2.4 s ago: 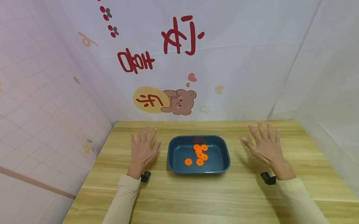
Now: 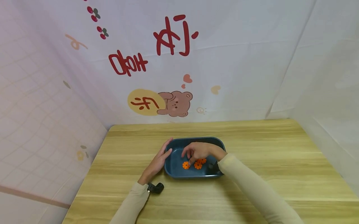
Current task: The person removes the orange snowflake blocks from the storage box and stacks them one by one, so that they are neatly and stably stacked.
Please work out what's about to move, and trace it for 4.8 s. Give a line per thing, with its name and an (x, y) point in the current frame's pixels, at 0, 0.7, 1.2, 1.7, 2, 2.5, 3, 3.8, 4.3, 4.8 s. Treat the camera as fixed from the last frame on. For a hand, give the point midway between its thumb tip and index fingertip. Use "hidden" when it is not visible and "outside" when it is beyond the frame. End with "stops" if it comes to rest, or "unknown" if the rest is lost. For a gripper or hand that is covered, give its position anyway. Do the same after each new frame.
orange snowflake block: (186, 165) (186, 165) (186, 165) (187, 165) (186, 165) (188, 156) (203, 145) (232, 138) (244, 144) (248, 150)
right hand: (185, 163) (184, 166) (186, 166) (187, 166) (187, 165) (188, 156) (203, 145) (235, 138) (248, 144) (253, 149)

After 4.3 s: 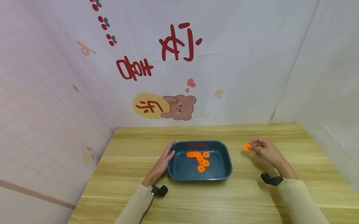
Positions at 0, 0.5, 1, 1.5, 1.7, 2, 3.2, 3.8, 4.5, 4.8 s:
orange snowflake block: (247, 147) (251, 153) (252, 155) stops
right hand: (251, 147) (256, 152) (256, 154) (255, 154) (255, 154) (255, 154) (213, 146) (198, 166) (199, 170) (199, 171)

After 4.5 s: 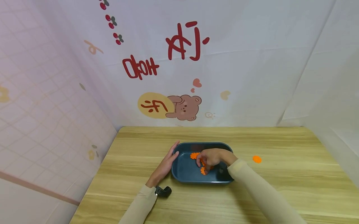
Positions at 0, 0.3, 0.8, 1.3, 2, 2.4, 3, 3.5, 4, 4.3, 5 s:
orange snowflake block: (204, 170) (203, 170) (203, 170) (202, 167) (206, 157) (212, 155) (226, 151) (241, 149) (255, 152) (260, 154) (261, 156)
right hand: (203, 172) (203, 172) (203, 171) (204, 167) (206, 157) (213, 155) (226, 153) (242, 152) (256, 154) (261, 156) (262, 159)

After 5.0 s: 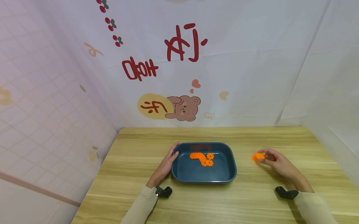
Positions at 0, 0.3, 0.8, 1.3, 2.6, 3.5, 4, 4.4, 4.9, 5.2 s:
right hand: (261, 158) (259, 158) (257, 159) (257, 159) (255, 157) (220, 144) (198, 157) (194, 158) (193, 160) (190, 161)

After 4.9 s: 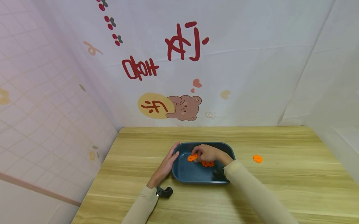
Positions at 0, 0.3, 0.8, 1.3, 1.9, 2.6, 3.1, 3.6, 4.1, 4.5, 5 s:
orange snowflake block: (191, 158) (189, 160) (189, 161) (191, 163) (193, 163) (197, 156) (203, 154) (213, 151) (224, 150) (236, 149) (252, 148)
right hand: (193, 160) (190, 161) (190, 162) (192, 163) (193, 163) (195, 155) (202, 154) (211, 154) (222, 153) (235, 153) (251, 151)

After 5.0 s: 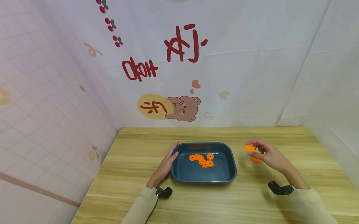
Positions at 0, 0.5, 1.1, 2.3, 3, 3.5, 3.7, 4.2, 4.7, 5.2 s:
orange snowflake block: (250, 148) (256, 151) (258, 155) (256, 156) (256, 157) (256, 157) (256, 157) (256, 157) (256, 157) hidden
right hand: (249, 150) (256, 154) (258, 157) (255, 159) (255, 159) (255, 159) (255, 158) (251, 149) (234, 141) (208, 145)

